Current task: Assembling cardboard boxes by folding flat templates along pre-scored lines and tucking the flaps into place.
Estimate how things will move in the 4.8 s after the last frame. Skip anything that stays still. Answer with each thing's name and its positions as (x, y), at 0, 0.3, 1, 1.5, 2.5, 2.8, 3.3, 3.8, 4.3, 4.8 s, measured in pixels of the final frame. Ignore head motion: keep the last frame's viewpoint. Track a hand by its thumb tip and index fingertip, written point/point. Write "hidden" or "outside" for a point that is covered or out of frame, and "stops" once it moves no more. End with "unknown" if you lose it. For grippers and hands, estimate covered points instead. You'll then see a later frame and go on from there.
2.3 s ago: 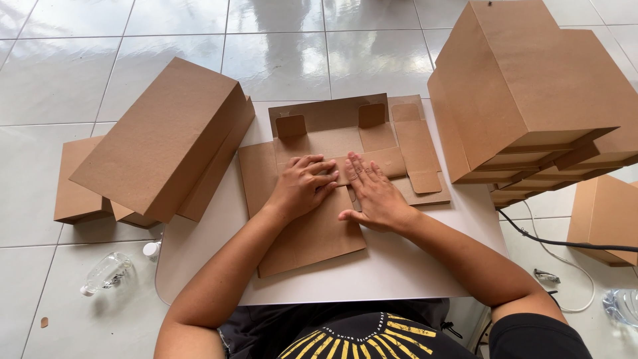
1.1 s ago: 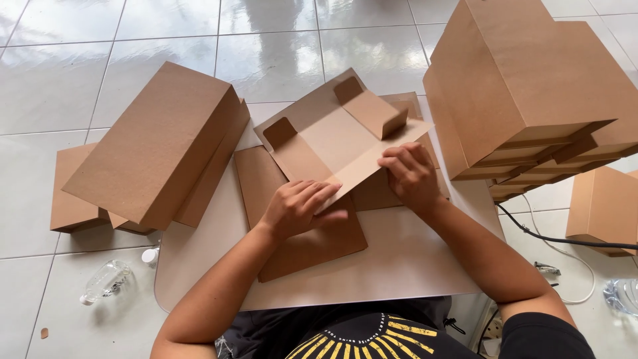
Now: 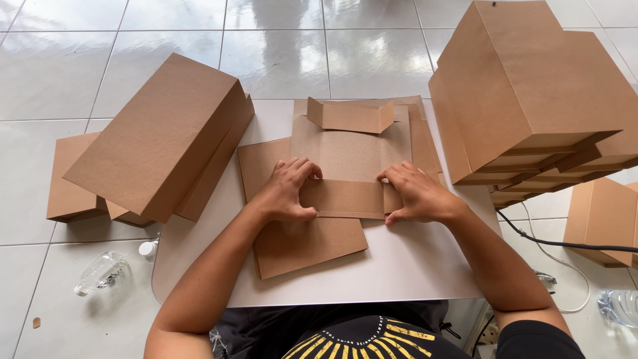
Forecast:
brown cardboard box template: (350, 158) (350, 158) (352, 161) (354, 196) (355, 200) (355, 206) (354, 208) (353, 207) (351, 211) (355, 148)
left hand: (316, 217)/(318, 181) (300, 210)/(322, 177) (315, 182)/(321, 151) (330, 192)/(314, 198) (314, 168)/(305, 133) (312, 152)/(299, 154) (326, 168)/(319, 166) (307, 156)/(308, 147) (296, 185)/(293, 134) (303, 208)/(309, 157)
right hand: (387, 229)/(381, 181) (403, 217)/(382, 178) (394, 174)/(376, 150) (385, 178)/(385, 175) (388, 158)/(380, 136) (386, 138)/(394, 147) (375, 151)/(384, 160) (380, 185)/(397, 152) (383, 193)/(394, 145) (408, 135)/(442, 123)

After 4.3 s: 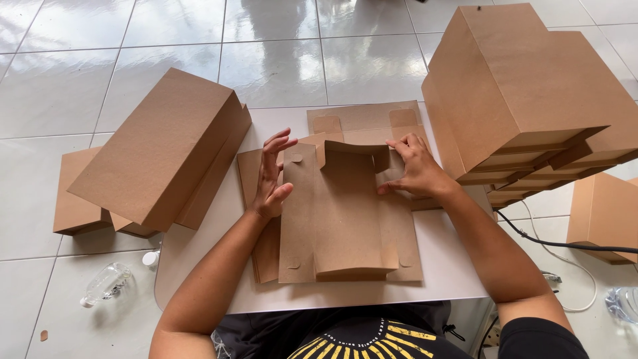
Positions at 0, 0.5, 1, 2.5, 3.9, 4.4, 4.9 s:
brown cardboard box template: (349, 213) (351, 151) (339, 154) (332, 150) (324, 146) stops
left hand: (291, 188)/(288, 139) (299, 211)/(304, 161) (337, 201)/(317, 199) (328, 201)/(330, 185) (333, 195)/(334, 190) (329, 194)/(334, 190) (326, 192)/(337, 183)
right hand: (380, 195)/(389, 148) (402, 137)/(435, 125) (363, 228)/(368, 197) (343, 202)/(341, 199) (341, 193)/(337, 190) stops

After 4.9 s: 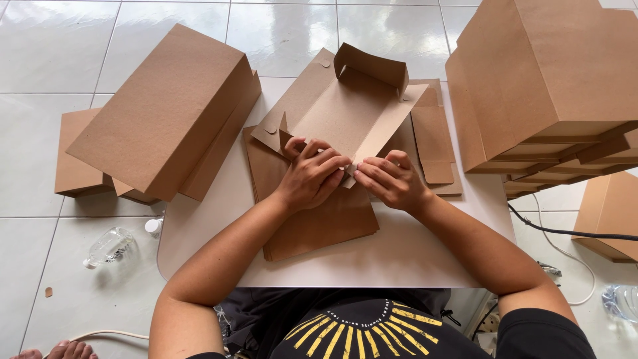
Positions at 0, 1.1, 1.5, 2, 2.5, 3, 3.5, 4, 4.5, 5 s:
brown cardboard box template: (344, 120) (343, 116) (353, 119) (365, 124) (363, 123) (361, 119) (347, 114) (343, 115) stops
left hand: (340, 172)/(352, 163) (353, 180)/(340, 171) (352, 180)/(340, 171) (352, 176)/(341, 172) (342, 176)/(339, 173) (354, 170)/(346, 155) (407, 132)/(417, 120) (403, 131)/(410, 122) (401, 132)/(411, 123) (400, 130)/(415, 127)
right hand: (357, 176)/(355, 173) (356, 168)/(355, 171) (358, 170)/(356, 174) (363, 166)/(359, 165) (354, 169)/(353, 158) (435, 152)/(437, 140) (419, 137)/(424, 142) (418, 134)/(414, 140) (414, 134)/(412, 142) (416, 132)/(412, 136)

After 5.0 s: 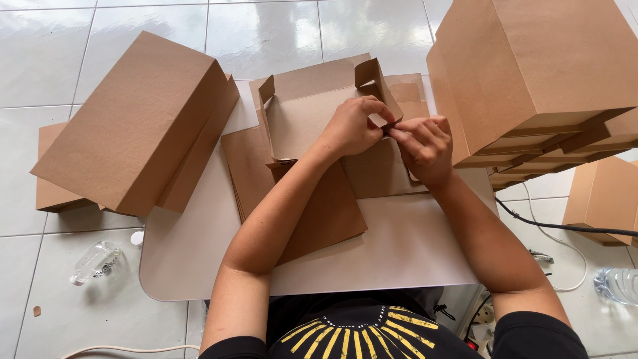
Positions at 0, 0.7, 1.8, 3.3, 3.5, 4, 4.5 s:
brown cardboard box template: (318, 117) (316, 118) (316, 120) (322, 141) (329, 135) (334, 131) (332, 120)
left hand: (378, 129)/(393, 125) (380, 128)/(387, 125) (394, 165)/(387, 139) (289, 172)/(271, 172) (300, 152)/(293, 157) (291, 162)/(293, 141) (299, 155)/(299, 156)
right hand: (394, 130)/(390, 134) (398, 127)/(394, 133) (389, 130)/(396, 131) (369, 180)/(371, 141) (367, 177)/(373, 134) (353, 201)/(345, 166) (323, 191)/(320, 176)

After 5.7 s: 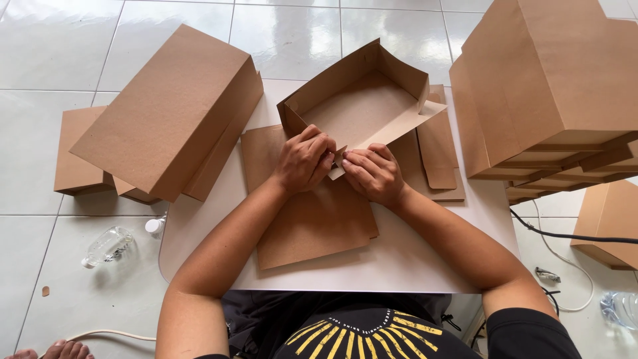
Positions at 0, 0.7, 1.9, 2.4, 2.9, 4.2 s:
left hand: (331, 155)/(332, 155) (333, 152)/(333, 152) (335, 150)/(337, 149) (337, 150)/(337, 150) (341, 151)/(340, 151) (343, 161)/(345, 151)
right hand: (342, 167)/(341, 164) (344, 164)/(341, 159) (355, 158)/(344, 154) (355, 161)/(347, 156) (353, 162)/(349, 160) (352, 148)/(348, 150)

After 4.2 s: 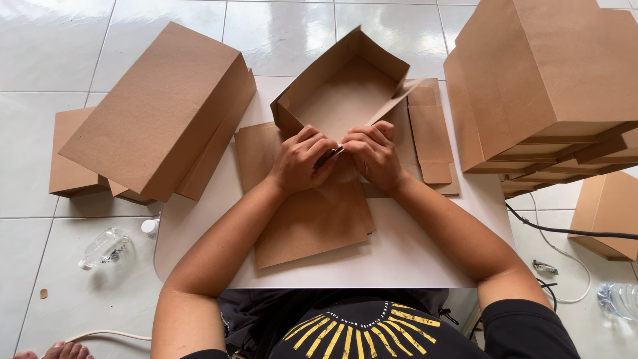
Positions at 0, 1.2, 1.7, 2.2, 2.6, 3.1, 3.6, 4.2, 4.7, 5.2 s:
brown cardboard box template: (346, 102) (353, 110) (358, 110) (357, 111) (355, 112) stops
left hand: (336, 158)/(339, 148) (402, 146)/(408, 115) (411, 131)/(414, 127) (412, 132)/(420, 124) (411, 133)/(415, 125) (411, 133)/(414, 128) (409, 134)/(415, 126) (413, 130)/(419, 122) (410, 133)/(416, 125) (410, 134)/(418, 127)
right hand: (345, 145)/(341, 147) (429, 145)/(429, 136) (428, 142)/(423, 141) (431, 136)/(426, 140) (428, 138)/(423, 139) (425, 138)/(420, 142) (424, 138)/(419, 142) (430, 135)/(423, 135) (432, 136)/(422, 135) (431, 140)/(420, 138)

